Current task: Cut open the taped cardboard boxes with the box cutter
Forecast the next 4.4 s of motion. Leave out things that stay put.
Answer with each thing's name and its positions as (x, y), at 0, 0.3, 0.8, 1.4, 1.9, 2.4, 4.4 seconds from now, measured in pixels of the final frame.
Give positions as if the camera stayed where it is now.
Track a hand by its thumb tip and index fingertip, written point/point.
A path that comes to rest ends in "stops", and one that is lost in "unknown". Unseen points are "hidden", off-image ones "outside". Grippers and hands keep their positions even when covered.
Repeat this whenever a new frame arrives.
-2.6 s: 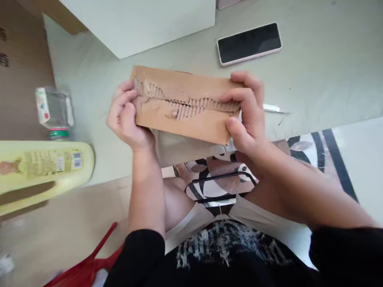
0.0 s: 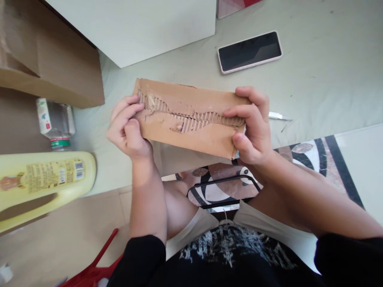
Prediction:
small brown cardboard box: (190, 118) (189, 119) (189, 120) (190, 119) (190, 119) (190, 119) (188, 97)
left hand: (133, 123)/(142, 107) (148, 128)/(144, 95) (129, 133)/(155, 105) (125, 125)/(155, 107) (128, 125)/(144, 96) (123, 121)/(144, 101) (163, 115)/(162, 113)
right hand: (232, 143)/(222, 116) (233, 143)/(223, 116) (234, 144)/(223, 115) (234, 141)/(224, 116) (235, 139)/(223, 116) (235, 139)/(223, 118) (229, 141)/(214, 116)

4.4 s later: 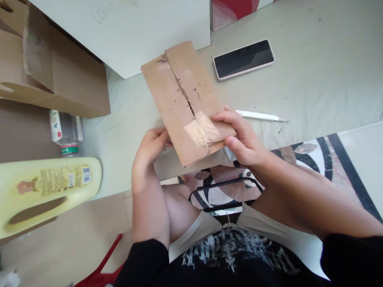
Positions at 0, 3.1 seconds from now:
small brown cardboard box: (186, 104) (176, 119)
white box cutter: (260, 116) (252, 156)
left hand: (164, 121)/(163, 119) (152, 134)/(160, 118)

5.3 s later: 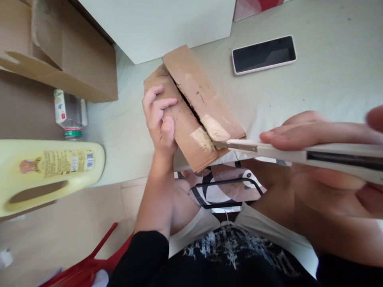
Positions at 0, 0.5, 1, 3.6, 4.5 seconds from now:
small brown cardboard box: (193, 108) (193, 109) (167, 101) (187, 95) (208, 133)
white box cutter: hidden (258, 102) (269, 112) stops
left hand: (168, 118)/(177, 104) (167, 118)/(177, 105) (125, 106)/(148, 106) (130, 112)/(155, 115) (164, 111)/(173, 119)

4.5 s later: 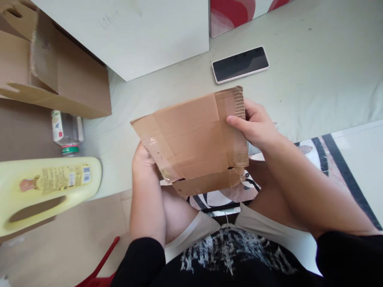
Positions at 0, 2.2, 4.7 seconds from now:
left hand: (153, 124)/(163, 129) (116, 117)/(130, 120) (136, 132)/(122, 108)

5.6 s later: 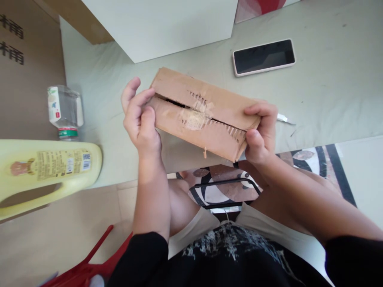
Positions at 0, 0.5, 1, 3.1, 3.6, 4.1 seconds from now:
small brown cardboard box: (202, 115) (203, 114) (204, 114) (225, 90) (198, 103) (207, 99)
white box cutter: (283, 119) (283, 119) (283, 119) (283, 119) (254, 107) hidden
left hand: (149, 103)/(152, 95) (150, 106)/(153, 101) (160, 110)/(160, 95) unknown
right hand: (246, 137)/(244, 114) (249, 133)/(248, 105) (248, 132)/(246, 111) (257, 125)/(238, 101) (251, 116)/(252, 104) unknown

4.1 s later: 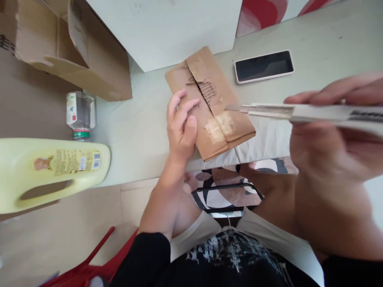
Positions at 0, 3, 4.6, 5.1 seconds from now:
small brown cardboard box: (209, 104) (184, 97) (184, 113) (196, 128)
left hand: (193, 119)/(197, 102) (129, 131)/(149, 110) unknown

